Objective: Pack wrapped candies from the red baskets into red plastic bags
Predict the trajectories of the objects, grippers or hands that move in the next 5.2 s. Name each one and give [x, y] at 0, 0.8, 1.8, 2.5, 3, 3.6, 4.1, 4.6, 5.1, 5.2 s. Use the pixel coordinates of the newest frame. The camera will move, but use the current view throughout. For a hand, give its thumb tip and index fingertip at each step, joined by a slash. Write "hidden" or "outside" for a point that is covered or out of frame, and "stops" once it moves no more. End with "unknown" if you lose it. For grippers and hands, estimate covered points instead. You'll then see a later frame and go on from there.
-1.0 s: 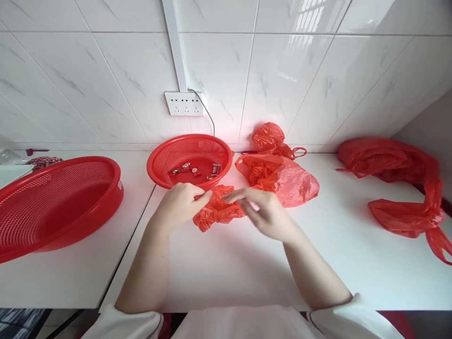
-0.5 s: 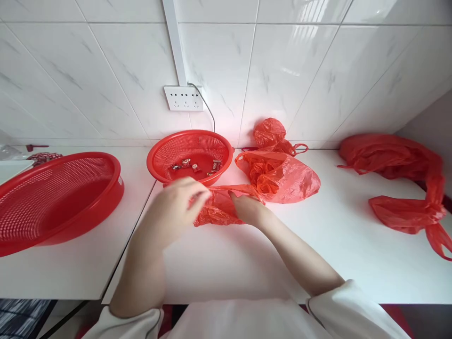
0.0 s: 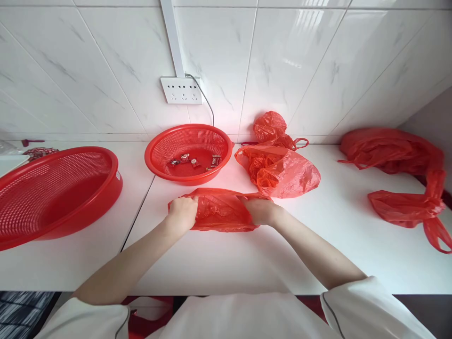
red plastic bag: [220, 209] [212, 215] [207, 215] stops
red perforated basket: [189, 153] [189, 153] [184, 138] [204, 141] [183, 133] [203, 139] [196, 141] [176, 135] [193, 136] [204, 137]
red candy with round white logo: [195, 162] [195, 162] [199, 171] [215, 182] [226, 191] [211, 226] stops
red and white patterned candy: [185, 157] [185, 157] [188, 172] [204, 181] [192, 178] [202, 185] [207, 184] [219, 200] [217, 212] [217, 212]
small dark wrapped candy: hidden hidden hidden hidden hidden hidden hidden [188, 178] [198, 181] [206, 183]
brown Dove chocolate packet: [215, 160] [215, 160] [214, 156] [227, 163] [213, 157] [225, 164] [220, 163] [207, 157] [219, 160] [228, 163]
left hand: [194, 218]/[195, 202] [202, 224]/[208, 203] [198, 191]/[203, 188] [209, 197]/[213, 198] [198, 190]/[205, 184] [209, 199]/[211, 199] [204, 193]/[210, 187] [192, 188]/[201, 182] [202, 194]/[207, 189] [207, 198]/[210, 192]
right hand: [246, 218]/[239, 201] [235, 227]/[224, 198] [228, 175]/[223, 174] [215, 207]/[213, 177] [221, 193]/[209, 186] [209, 204]/[203, 180] [219, 188]/[209, 180] [218, 194]/[212, 192] [214, 195]/[207, 182] [209, 210]/[205, 180]

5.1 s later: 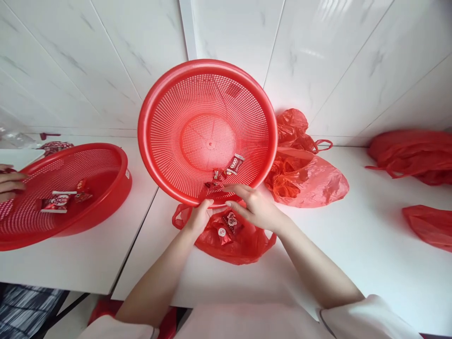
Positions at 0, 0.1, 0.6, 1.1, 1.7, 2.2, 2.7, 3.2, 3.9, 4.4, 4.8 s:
red perforated basket: [208, 137] [221, 138] [216, 137] [213, 136] [180, 125] [235, 141] [214, 135] [187, 129] [222, 139] [201, 133] [207, 134]
small dark wrapped candy: [210, 185] [218, 187] [227, 188] [233, 186] [208, 214] stops
small red and gold candy: hidden hidden [223, 178] [221, 179] [199, 172] [228, 188] [225, 196] [216, 213] stops
small red wrapped candy: hidden hidden hidden hidden [204, 166] [213, 170] [223, 175] [210, 170] [229, 193] [235, 199] [222, 217]
brown Dove chocolate packet: [235, 164] [245, 167] [240, 167] [238, 166] [215, 156] [250, 174] [236, 167] [220, 161] [244, 176] [229, 168] [235, 171]
left hand: [215, 200]/[220, 194] [219, 204]/[222, 197] [216, 200]/[222, 190] [214, 199]/[220, 188] [196, 191]/[200, 180] [221, 207]/[230, 201] [210, 199]/[215, 198] [200, 194]/[204, 189] [218, 203]/[224, 200] [206, 196]/[211, 192] [210, 199]/[214, 203]
right hand: [229, 205]/[221, 189] [222, 220]/[219, 185] [232, 192]/[227, 185] [235, 192]/[230, 184] [224, 235]/[207, 214] [233, 195]/[228, 182] [229, 197]/[226, 197] [235, 197]/[228, 194] [231, 205]/[223, 192] [233, 197]/[229, 191] [239, 190]/[231, 185]

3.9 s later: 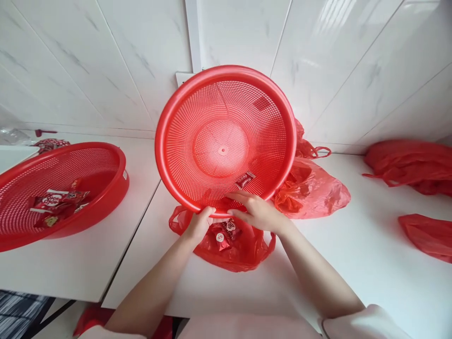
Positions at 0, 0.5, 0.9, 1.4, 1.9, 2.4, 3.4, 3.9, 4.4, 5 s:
red perforated basket: [225, 143] [204, 136] [210, 137] [213, 142] [194, 138] [246, 65] outside [10, 234] [45, 193] [45, 193]
red perforated basket: [61, 194] [61, 194] [61, 194] [61, 194] [61, 194] [19, 205] [158, 177] [208, 166] [208, 171] [217, 160]
small red wrapped candy: [230, 197] [235, 204] [222, 222] [222, 222] [222, 222] [222, 222] hidden hidden hidden hidden
brown Dove chocolate packet: [244, 180] [230, 172] [235, 175] [236, 194] [230, 236] stops
red and white KitKat packet: [49, 201] [49, 201] [49, 201] [41, 204] [32, 208] [20, 214] [153, 176] [199, 163] [199, 167] [210, 159]
dark red candy with white print: hidden hidden hidden hidden hidden hidden hidden [185, 180] [187, 183] [197, 177]
left hand: [218, 208]/[224, 204] [206, 200]/[211, 195] [210, 203]/[214, 207] [210, 202]/[214, 201] [199, 196]/[202, 193] [132, 193]/[89, 186] unknown
right hand: [232, 210]/[224, 196] [234, 201]/[230, 195] [240, 195]/[232, 190] [235, 196]/[227, 193] [237, 202]/[229, 189] [274, 179]/[282, 169] [203, 218]/[201, 204] [102, 232]/[108, 215] [107, 238]/[106, 204] [281, 250]/[271, 243]

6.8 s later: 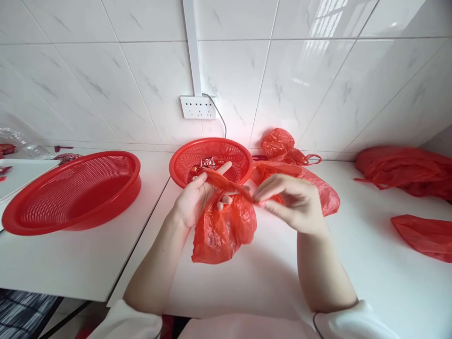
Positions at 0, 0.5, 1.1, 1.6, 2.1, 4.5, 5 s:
red plastic bag: [223, 221] [227, 215] [221, 220] [224, 214] [237, 210] [400, 230] [400, 230]
left hand: [210, 170]/[230, 167] [228, 209]/[241, 179] [211, 173]/[228, 165] [213, 179]/[219, 164] [184, 190]/[192, 159] [206, 199]/[209, 184] [211, 201]/[215, 188]
right hand: [260, 203]/[258, 204] [238, 197]/[233, 186] [232, 191]/[227, 196] [252, 176]/[244, 181] [313, 154]/[296, 178] [237, 257]/[225, 246] [287, 182]/[289, 184]

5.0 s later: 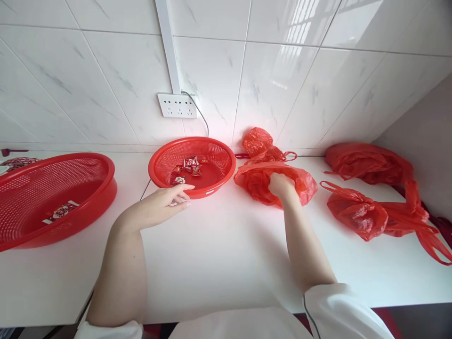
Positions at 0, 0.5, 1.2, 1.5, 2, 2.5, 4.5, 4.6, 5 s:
red plastic bag stuffed with bags: [275, 183] [262, 195] [227, 217] [234, 202] [261, 178] [257, 181] stops
red plastic bag: hidden hidden [184, 177] [196, 183] [177, 191] [167, 230] [170, 226] [178, 233] [201, 244]
left hand: [191, 202]/[196, 189] [216, 199]/[219, 189] [193, 170]/[202, 166] [178, 168]/[185, 159] [125, 161]/[137, 157] [131, 223]/[136, 208] [151, 226]/[148, 221] [161, 233]/[159, 229] [184, 253]/[186, 222]
right hand: [266, 180]/[268, 181] [281, 157]/[282, 168] [218, 261]/[208, 248] [249, 217]/[242, 208] [276, 185]/[272, 185] [207, 238]/[211, 243] unknown

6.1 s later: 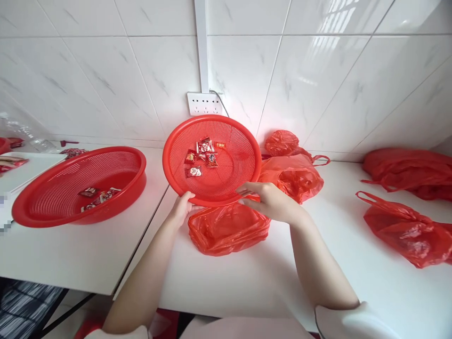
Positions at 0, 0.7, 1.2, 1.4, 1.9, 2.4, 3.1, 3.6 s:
red perforated basket: [212, 160] [236, 155] [219, 153] [214, 152] [225, 155] [226, 159] [214, 151] [226, 154]
red and white KitKat packet: [206, 147] [229, 191] [238, 191] [242, 200] [237, 221] stops
dark red candy with white print: [194, 172] hidden hidden hidden [223, 192] [220, 197] [254, 218] [254, 218]
left hand: [196, 195]/[201, 193] [213, 206]/[215, 204] [202, 199]/[203, 191] [199, 198]/[200, 189] [207, 202]/[208, 194] [207, 202]/[210, 194] [201, 198]/[199, 187] [206, 202]/[205, 201]
right hand: [243, 201]/[235, 195] [228, 201]/[227, 186] [236, 192]/[233, 191] [240, 202]/[237, 197] [228, 196]/[225, 193] [225, 198]/[218, 193] unknown

